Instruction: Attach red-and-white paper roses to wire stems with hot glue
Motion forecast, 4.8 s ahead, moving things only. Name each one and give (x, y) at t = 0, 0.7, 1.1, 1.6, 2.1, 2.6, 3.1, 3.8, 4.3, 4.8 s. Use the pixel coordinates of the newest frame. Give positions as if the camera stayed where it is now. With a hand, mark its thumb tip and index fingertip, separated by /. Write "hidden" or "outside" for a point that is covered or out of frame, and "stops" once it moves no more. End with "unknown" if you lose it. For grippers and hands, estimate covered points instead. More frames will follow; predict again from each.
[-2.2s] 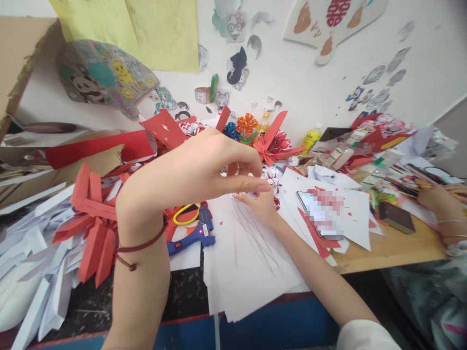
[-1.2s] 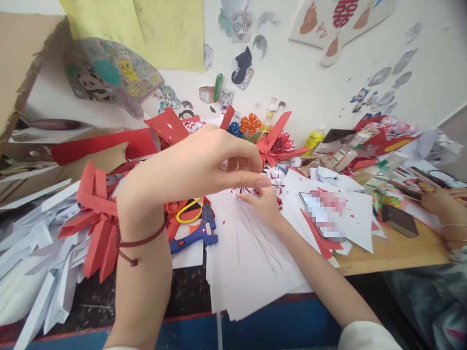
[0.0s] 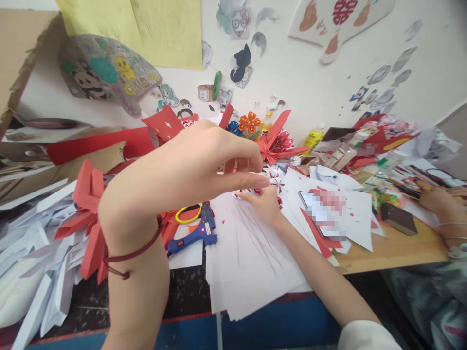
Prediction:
left hand: (265, 180)/(258, 180) (269, 182)/(258, 180) (270, 181)/(258, 184) (271, 181)/(258, 182) (249, 156)/(244, 168) (250, 172)/(252, 175) (260, 171)/(260, 180) (257, 171)/(257, 182) (248, 170)/(248, 168) (236, 169)/(235, 170)

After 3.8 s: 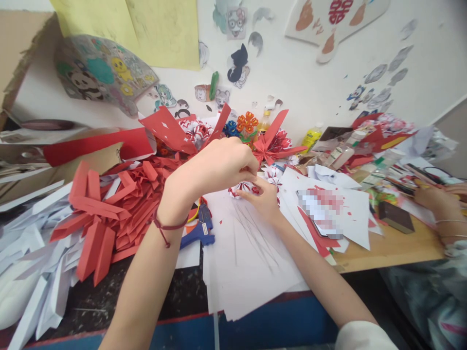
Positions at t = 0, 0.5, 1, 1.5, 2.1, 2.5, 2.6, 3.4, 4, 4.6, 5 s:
left hand: (253, 171)/(253, 182) (243, 170)/(244, 168) (231, 169)/(231, 170) (226, 174)/(224, 172) (226, 173)/(221, 175) (231, 175)/(225, 179) (232, 177)/(226, 180) (232, 176)/(230, 181) (234, 176)/(228, 182) (227, 180)/(229, 183) (232, 177)/(234, 180)

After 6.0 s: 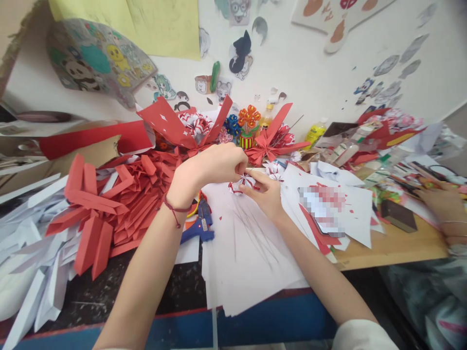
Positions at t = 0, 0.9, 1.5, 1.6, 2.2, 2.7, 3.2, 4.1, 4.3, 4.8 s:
red-and-white paper rose: (245, 181) (245, 181) (246, 180) (246, 180) (250, 175) (222, 135) (207, 117) (212, 108) (215, 104) (217, 103)
left hand: (237, 173)/(238, 176) (236, 173)/(238, 177) (235, 175)/(238, 176) (235, 176)/(239, 175) (242, 170)/(246, 169) (208, 137)/(219, 133) (192, 124)/(203, 119) (200, 115)/(209, 110) (202, 111)/(211, 108) (200, 111)/(213, 108)
right hand: (239, 187)/(243, 170) (240, 186)/(243, 171) (240, 186)/(243, 170) (240, 186)/(243, 170) (243, 181)/(249, 163) (230, 145)/(232, 121) (217, 123)/(209, 117) (223, 110)/(215, 111) (226, 108)/(218, 107) (229, 108)/(220, 105)

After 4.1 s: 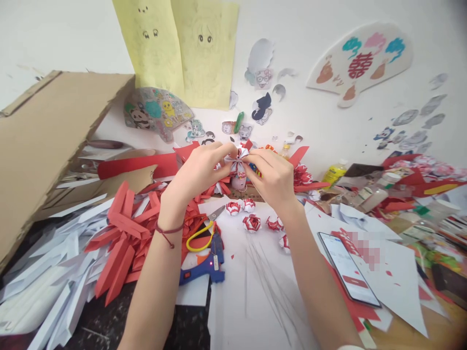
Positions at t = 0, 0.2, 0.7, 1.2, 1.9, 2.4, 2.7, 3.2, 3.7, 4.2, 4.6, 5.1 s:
red-and-white paper rose: (239, 159) (242, 157) (243, 156) (241, 160) (241, 162) (241, 163) (242, 164) (243, 163) (242, 164) (242, 167) (247, 171) (269, 175)
thin wire stem: hidden (252, 186) (251, 189) (255, 189) (259, 190) (262, 192) (261, 192) (260, 193) (260, 193) (270, 179) (278, 166) (340, 258)
left hand: (229, 164)/(237, 160) (231, 162)/(238, 159) (229, 161)/(240, 159) (231, 165)/(239, 162) (230, 168)/(239, 164) (231, 169)/(240, 165) (232, 168)/(241, 165) (231, 169)/(241, 165) (230, 169)/(241, 166) (231, 172)/(240, 170) (238, 174)/(246, 172) (255, 180)/(266, 176)
right hand: (249, 162)/(241, 162) (251, 161)/(244, 159) (253, 161)/(246, 158) (252, 163)/(245, 161) (251, 164)/(245, 163) (250, 165)/(245, 165) (252, 165)/(245, 165) (252, 164)/(246, 165) (253, 164)/(247, 165) (251, 168)/(246, 169) (258, 171)/(253, 172) (286, 174)/(277, 178)

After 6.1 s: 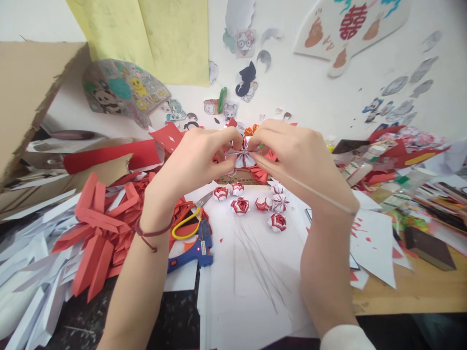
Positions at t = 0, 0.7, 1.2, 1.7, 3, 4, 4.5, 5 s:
red-and-white paper rose: (243, 153) (239, 152) (234, 147) (234, 148) (233, 143) (246, 133) (254, 129) (258, 128)
thin wire stem: (303, 185) hidden hidden hidden hidden (267, 114) (275, 98) (268, 102)
left hand: (229, 157)/(241, 153) (227, 157)/(238, 153) (224, 152)/(232, 149) (221, 152)/(231, 150) (221, 149)/(230, 145) (162, 92)/(165, 109) unknown
right hand: (254, 147)/(251, 155) (253, 148)/(247, 153) (247, 145)/(239, 148) (248, 146)/(239, 148) (236, 156)/(230, 123) (244, 145)/(249, 117) (252, 141)/(259, 114) (253, 139)/(263, 111)

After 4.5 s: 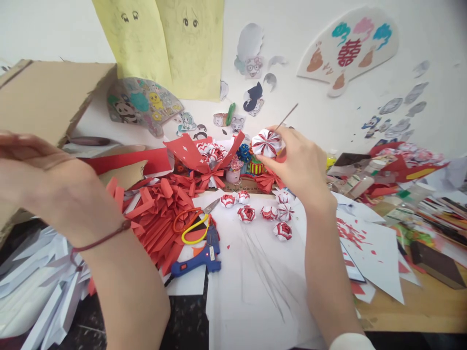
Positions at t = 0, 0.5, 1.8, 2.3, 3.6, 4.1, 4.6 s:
red-and-white paper rose: (266, 144) (269, 143) (264, 144) (263, 145) (265, 143) (270, 142) (347, 179)
thin wire stem: (285, 119) (279, 122) hidden hidden (301, 116) (332, 139) outside
right hand: (263, 154)/(270, 131) (265, 152)/(273, 129) (262, 153)/(267, 128) (261, 156)/(263, 130) (261, 156)/(266, 129) (267, 155)/(273, 123) (336, 189)/(353, 165)

